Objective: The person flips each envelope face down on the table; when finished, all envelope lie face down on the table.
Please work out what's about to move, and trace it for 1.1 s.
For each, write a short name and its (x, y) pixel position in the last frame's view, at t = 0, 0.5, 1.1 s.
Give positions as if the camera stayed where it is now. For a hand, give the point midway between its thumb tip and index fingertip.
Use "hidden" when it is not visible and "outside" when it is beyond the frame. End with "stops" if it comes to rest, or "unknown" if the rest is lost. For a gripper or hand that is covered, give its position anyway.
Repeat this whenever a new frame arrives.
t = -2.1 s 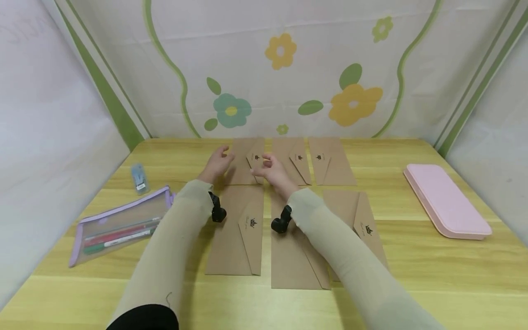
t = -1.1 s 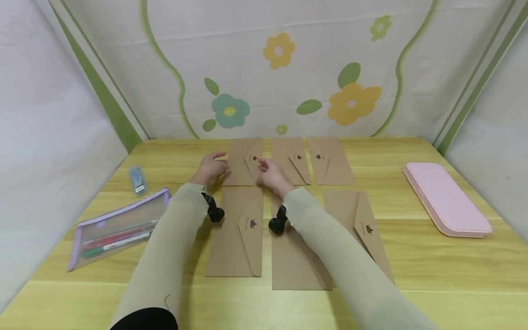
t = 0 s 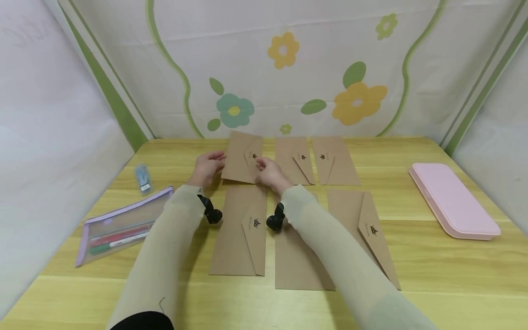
brown kraft envelope: (243, 158) (237, 154) (235, 151)
left hand: (221, 157) (217, 151) (223, 141)
right hand: (254, 170) (248, 170) (241, 170)

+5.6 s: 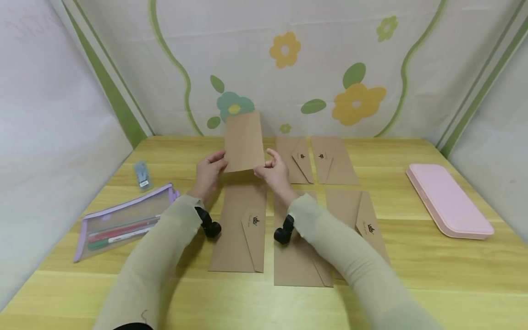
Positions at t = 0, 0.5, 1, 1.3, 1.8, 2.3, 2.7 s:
brown kraft envelope: (244, 142) (249, 151) (249, 158) stops
left hand: (226, 155) (231, 162) (232, 169) (232, 170) (233, 169) (255, 167) (268, 167)
right hand: (260, 159) (262, 165) (262, 171) (263, 174) (265, 171) (277, 162) (296, 161)

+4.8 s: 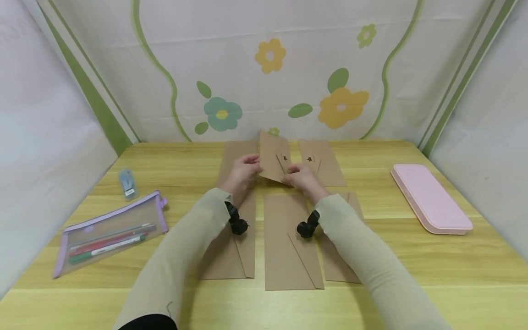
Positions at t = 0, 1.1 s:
brown kraft envelope: (276, 159) (261, 151)
left hand: (261, 162) (254, 147)
right hand: (285, 173) (264, 170)

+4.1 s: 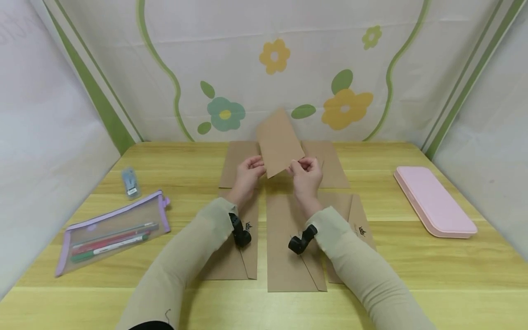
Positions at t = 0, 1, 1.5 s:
brown kraft envelope: (280, 144) (280, 161) (280, 164)
right hand: (295, 163) (298, 176) (296, 179)

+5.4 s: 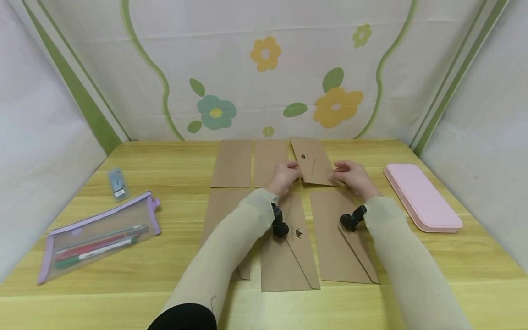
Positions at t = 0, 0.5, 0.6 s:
brown kraft envelope: (314, 161) (304, 158) (301, 157)
right hand: (334, 169) (322, 171) (319, 171)

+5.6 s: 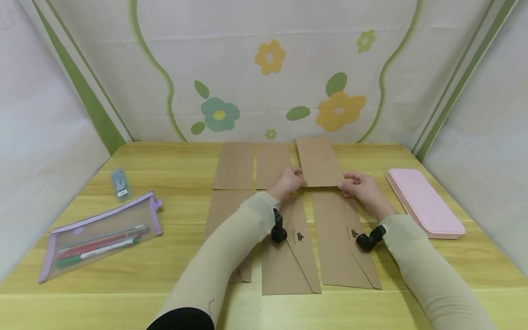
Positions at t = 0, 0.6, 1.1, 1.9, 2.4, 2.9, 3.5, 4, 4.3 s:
left hand: (306, 177) (304, 179) (301, 174) (295, 180) (270, 191) (232, 204) (202, 216) stops
right hand: (342, 180) (342, 181) (344, 180) (327, 176) (299, 192) (273, 212) (252, 226) (248, 228) (247, 230)

